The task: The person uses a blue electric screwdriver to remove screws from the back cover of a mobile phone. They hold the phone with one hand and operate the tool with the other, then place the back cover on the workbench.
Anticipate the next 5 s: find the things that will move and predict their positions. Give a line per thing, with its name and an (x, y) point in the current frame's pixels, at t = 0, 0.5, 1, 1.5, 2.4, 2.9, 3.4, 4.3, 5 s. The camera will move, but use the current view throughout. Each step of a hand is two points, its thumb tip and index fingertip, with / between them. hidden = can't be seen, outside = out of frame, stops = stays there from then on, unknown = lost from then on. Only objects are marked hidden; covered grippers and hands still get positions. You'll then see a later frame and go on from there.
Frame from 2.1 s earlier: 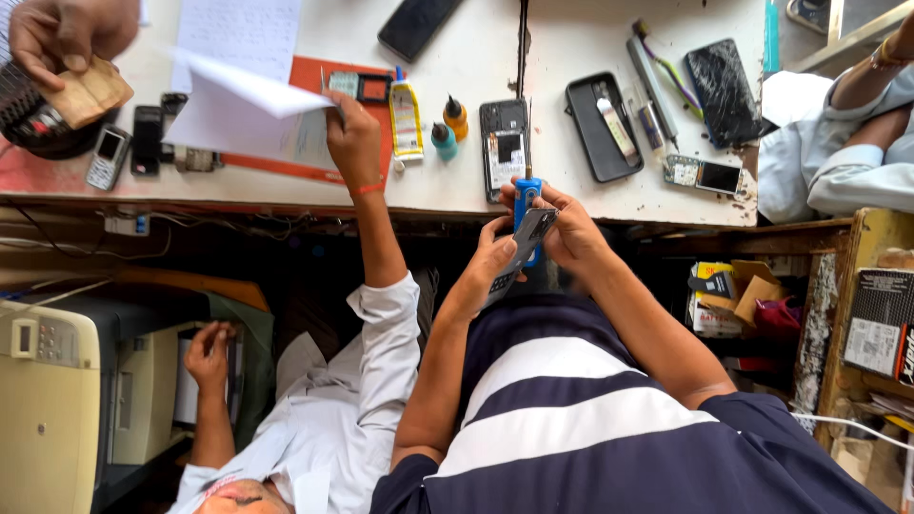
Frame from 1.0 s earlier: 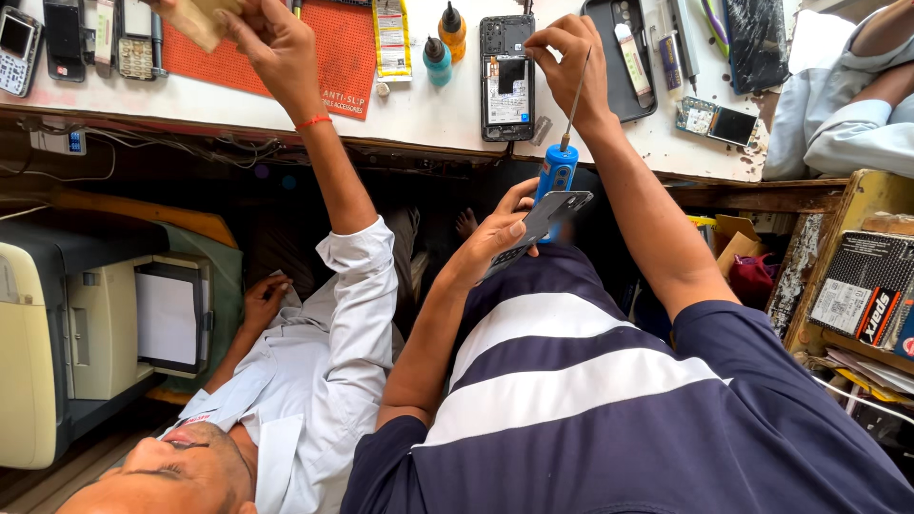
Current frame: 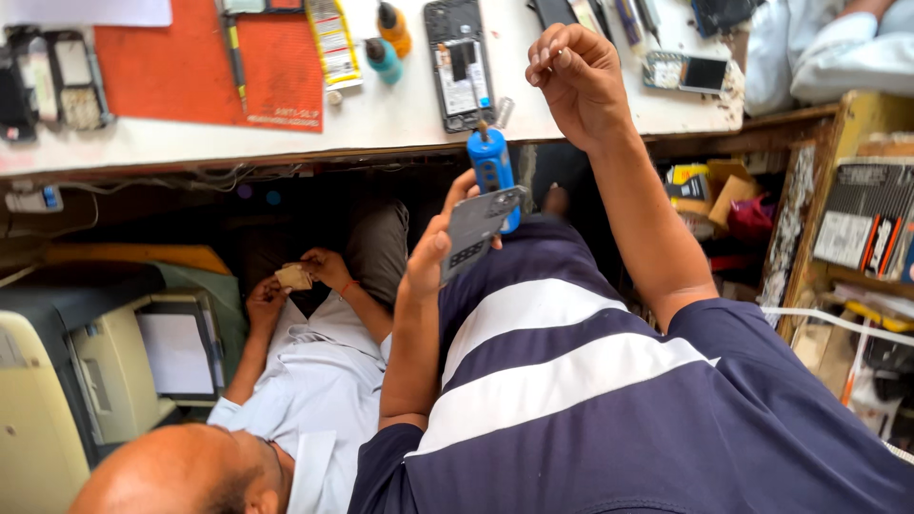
blue electric screwdriver: (491, 171) (517, 146) (625, 125) (662, 165) (616, 205) (563, 231) (550, 230) stops
gray phone back cover: (478, 228) (491, 195) (581, 155) (616, 186) (502, 110) (489, 89) (471, 83) (483, 82) (476, 86)
left hand: (439, 237)/(499, 210) (491, 169)/(537, 141) (561, 128)/(585, 114) (601, 162)/(624, 158) (455, 77)/(523, 69) (429, 95)/(523, 60) (425, 89)/(506, 47) (422, 100)/(497, 39) (417, 100)/(499, 49)
right hand: (564, 54)/(559, 58) (660, 145)/(655, 145) (821, 360)/(812, 360) (709, 239)/(700, 230) (628, 202)/(607, 178) (555, 244)/(554, 209) (552, 247)/(547, 211) (549, 246)/(539, 215) (549, 246)/(538, 214)

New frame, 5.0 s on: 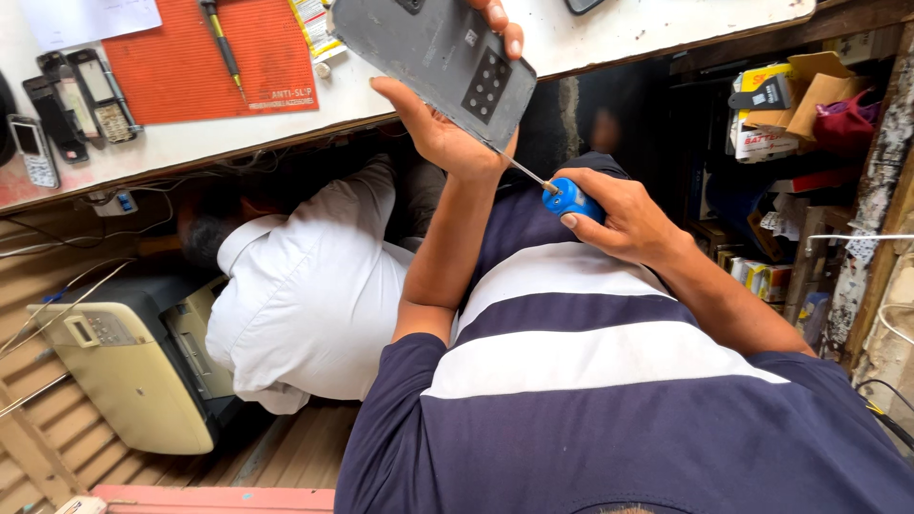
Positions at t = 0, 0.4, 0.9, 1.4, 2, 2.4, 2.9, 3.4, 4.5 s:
blue electric screwdriver: (571, 201) (571, 208) (573, 212) (566, 210) (560, 213) (560, 211) (556, 209) (551, 209) (549, 213)
gray phone back cover: (436, 60) (442, 48) (434, 60) (443, 67) (438, 71) (449, 70) (453, 61) (455, 68) (473, 71)
left hand: (372, 91)/(453, 8) (371, 80)/outside (363, 89)/(445, 1) (443, 59)/(486, 44) (429, 65)/(476, 46) (443, 70)/(489, 49) (443, 52)/(483, 15) (450, 59)/(488, 22) (461, 52)/(508, 55)
right hand: (568, 219)/(557, 181) (568, 215)/(550, 195) (566, 220)/(549, 202) (562, 221)/(543, 199) (556, 222)/(535, 199) (555, 218)/(533, 199) (554, 212)/(529, 192) (550, 210)/(522, 192) (551, 211)/(517, 201)

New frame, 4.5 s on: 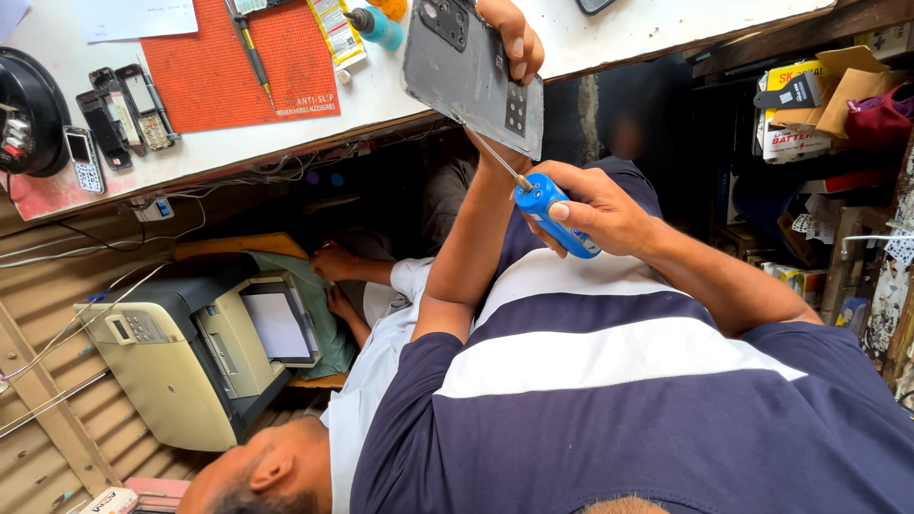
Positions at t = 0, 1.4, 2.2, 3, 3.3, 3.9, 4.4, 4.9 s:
blue electric screwdriver: (551, 211) (578, 185) (599, 191) (588, 196) (580, 203) (577, 206) (572, 202) (568, 200)
gray phone back cover: (473, 74) (503, 121) (517, 91) (521, 89) (514, 84) (505, 76) (510, 77) (515, 77)
left hand: (461, 56)/(507, 58) (422, 63)/(477, 113) (403, 81)/(450, 133) (421, 73)/(463, 120) (397, 79)/(460, 119) (377, 106)/(472, 112) (392, 119)/(485, 53) (398, 112)/(488, 56)
right hand: (553, 210)/(520, 201) (586, 177)/(557, 139) (587, 208)/(584, 161) (579, 216)/(572, 173) (574, 222)/(565, 180) (572, 222)/(562, 184) (568, 218)/(557, 182) (564, 215)/(549, 181)

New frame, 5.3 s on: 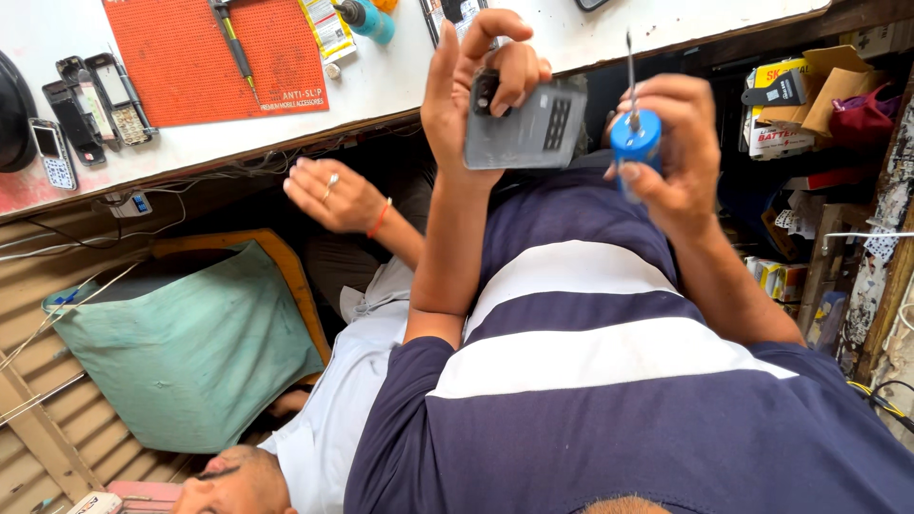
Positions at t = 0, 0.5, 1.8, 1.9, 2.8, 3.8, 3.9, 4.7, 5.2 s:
blue electric screwdriver: (634, 150) (615, 162) (667, 154) (665, 154) (666, 154) (636, 152) (633, 153) (610, 159) (605, 157)
gray phone back cover: (526, 126) (545, 98) (480, 112) (480, 114) (494, 105) (501, 94) stops
left hand: (435, 32)/(517, 43) (480, 49)/outside (529, 102)/(535, 79) (530, 101)/(533, 80) (556, 90)/(553, 88) (565, 91)/(565, 80) (568, 91)/(567, 79) (579, 81)/(578, 65) (578, 80)/(577, 62)
right hand: (615, 166)/(622, 112) (619, 147)/(595, 122) (655, 162)/(642, 110) (660, 165)/(646, 115) (654, 162)/(651, 114) (630, 162)/(612, 114) (626, 163)/(608, 115) (606, 171)/(585, 125) (602, 168)/(581, 123)

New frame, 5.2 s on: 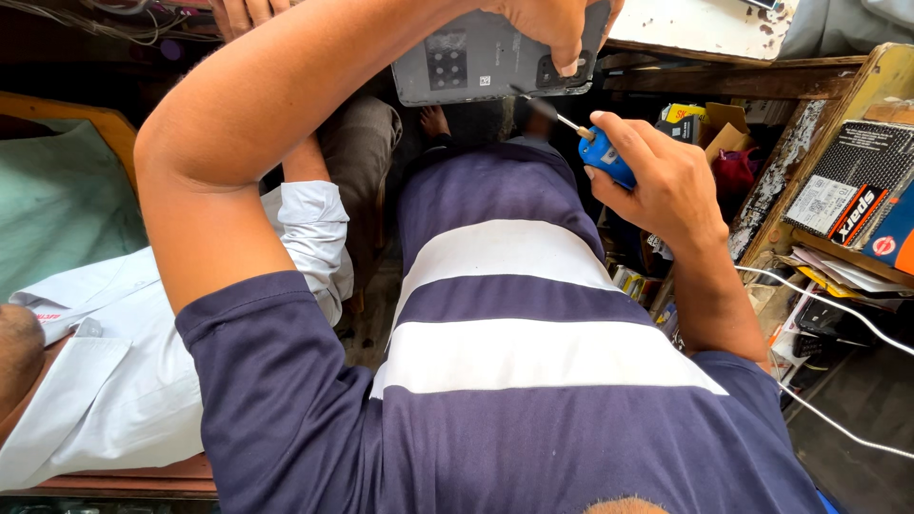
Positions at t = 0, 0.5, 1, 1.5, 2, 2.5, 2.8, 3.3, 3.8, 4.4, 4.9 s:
blue electric screwdriver: (606, 156) (595, 153) (578, 153) (570, 155) (617, 169) (656, 141) (597, 149) (576, 176) (571, 182) (557, 179) (557, 182)
gray phone back cover: (497, 57) (501, 50) (504, 52) (505, 52) (520, 99) (653, 28) (575, 10) (567, 41) (555, 59) (556, 66) (549, 58)
left hand: (582, 71)/(581, 54) (578, 79)/(578, 57) (583, 72)/(583, 48) (592, 65)/(593, 39) (590, 108)/(625, 45) outside outside outside outside outside/(510, 7) outside/(516, 18)
right hand: (594, 166)/(598, 113) (584, 164)/(586, 111) (566, 164)/(567, 112) (562, 168)/(559, 115) (628, 160)/(611, 114) (710, 118)/(681, 73) (620, 127)/(610, 80) (553, 187)/(583, 143) (550, 195)/(575, 149) (537, 192)/(560, 144) (536, 196)/(559, 148)

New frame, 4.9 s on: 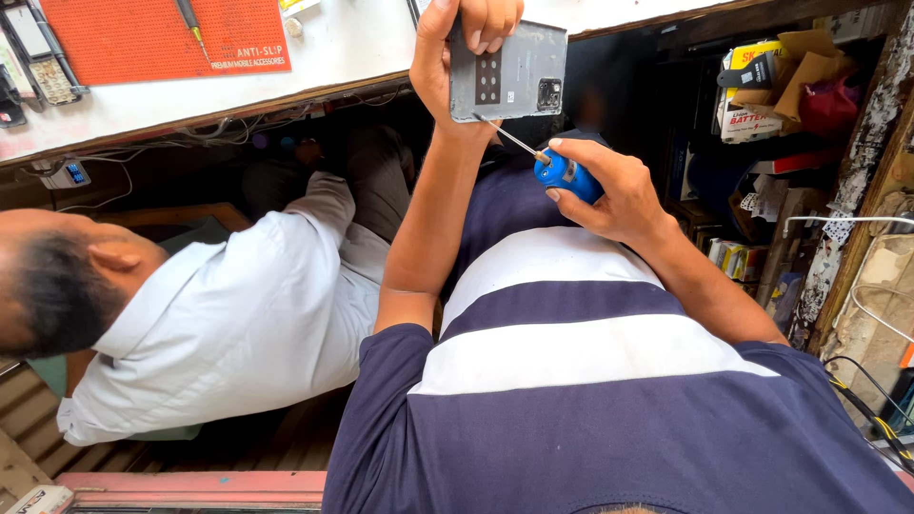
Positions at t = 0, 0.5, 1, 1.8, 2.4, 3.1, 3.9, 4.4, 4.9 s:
blue electric screwdriver: (566, 174) (563, 176) (575, 199) (565, 185) (560, 184) (562, 190) (584, 211) (583, 211) (589, 220)
gray phone back cover: (507, 71) (522, 77) (494, 28) (498, 31) (504, 42) (514, 48) (514, 46) (523, 50) (523, 65)
left hand: (448, 2)/(465, 48) (466, 6)/(484, 50) (391, 12)/(463, 43) (403, 49)/(475, 54) (415, 55)/(486, 58) (431, 75)/(497, 64) (421, 88)/(500, 60) (432, 91)/(522, 45) (452, 115)/(536, 20)
right hand: (550, 192)/(557, 142) (550, 194)/(553, 143) (564, 213)/(560, 161) (560, 201)/(558, 152) (554, 195)/(549, 149) (556, 193)/(547, 149) (587, 184)/(550, 173) (587, 183)/(548, 173) (590, 186)/(553, 182)

